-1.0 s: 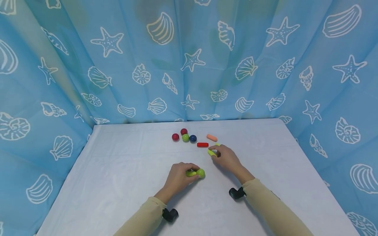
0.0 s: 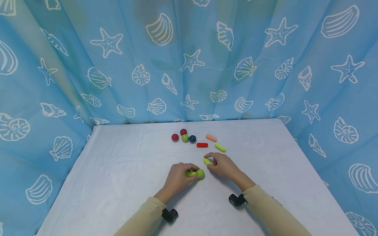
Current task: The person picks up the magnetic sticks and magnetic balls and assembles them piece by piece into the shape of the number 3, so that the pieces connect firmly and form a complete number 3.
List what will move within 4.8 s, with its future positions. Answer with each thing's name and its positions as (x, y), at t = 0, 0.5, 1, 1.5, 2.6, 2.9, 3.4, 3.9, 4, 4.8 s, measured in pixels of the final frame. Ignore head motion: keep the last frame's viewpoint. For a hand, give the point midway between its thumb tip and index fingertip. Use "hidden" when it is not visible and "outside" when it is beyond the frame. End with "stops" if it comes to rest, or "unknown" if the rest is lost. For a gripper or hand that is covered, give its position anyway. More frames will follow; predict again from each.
lime green magnetic stick: (209, 162) (208, 162) (204, 160) (201, 161) stops
right hand: (208, 160) (209, 160) (206, 157) (203, 158) (202, 158) (203, 159) (202, 159) (202, 159) (202, 158) (201, 149)

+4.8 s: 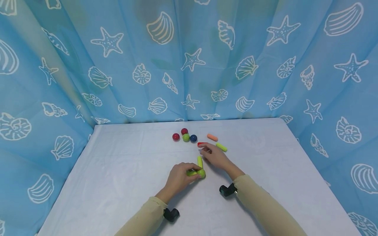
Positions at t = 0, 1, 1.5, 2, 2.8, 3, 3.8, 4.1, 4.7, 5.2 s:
dark blue magnetic ball: (194, 138) (194, 138) (194, 138) (194, 138) (193, 140) (193, 141) (199, 147) (200, 148) (201, 153) (199, 153)
right hand: (202, 148) (200, 141) (200, 139) (198, 137) (196, 138) (196, 139) (201, 144) (203, 146) (204, 151) (202, 151)

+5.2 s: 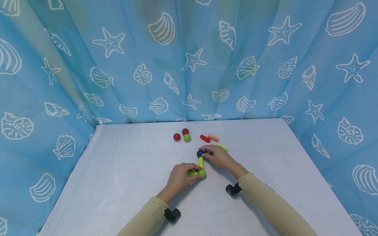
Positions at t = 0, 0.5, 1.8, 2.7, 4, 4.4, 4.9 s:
lime green magnetic stick: (223, 147) (223, 147) (223, 147) (223, 147) (217, 150) (213, 153) (213, 152)
right hand: (203, 151) (203, 151) (204, 151) (219, 150) (218, 148) (213, 150) (213, 150)

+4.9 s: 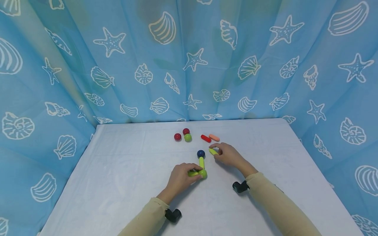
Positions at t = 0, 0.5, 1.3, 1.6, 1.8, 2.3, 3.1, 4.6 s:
lime green magnetic stick: (214, 152) (210, 149) (201, 143) (200, 144) stops
right hand: (214, 151) (211, 147) (203, 141) (202, 142) (202, 142) (202, 143) (202, 143) (194, 136)

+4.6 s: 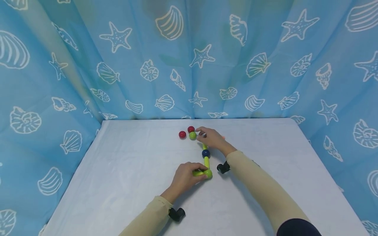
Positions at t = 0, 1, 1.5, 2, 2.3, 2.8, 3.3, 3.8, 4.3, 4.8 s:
green magnetic ball: (193, 136) (196, 137) (201, 136) (204, 137) (204, 137) (206, 138) stops
right hand: (199, 134) (197, 136) (203, 134) (206, 134) (206, 135) (207, 136) (209, 136) (210, 136) (212, 136) (221, 137)

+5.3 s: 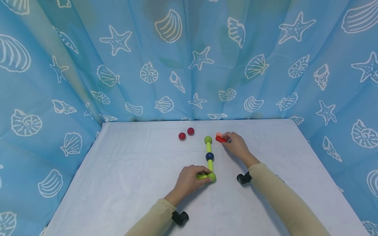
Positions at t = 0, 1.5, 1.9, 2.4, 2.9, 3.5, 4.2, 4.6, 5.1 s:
red magnetic stick: (221, 140) (221, 148) (218, 142) (208, 136) (199, 136) (199, 138) stops
right hand: (224, 140) (226, 147) (223, 142) (213, 136) (204, 136) (203, 139) (203, 140) (203, 139) (208, 137)

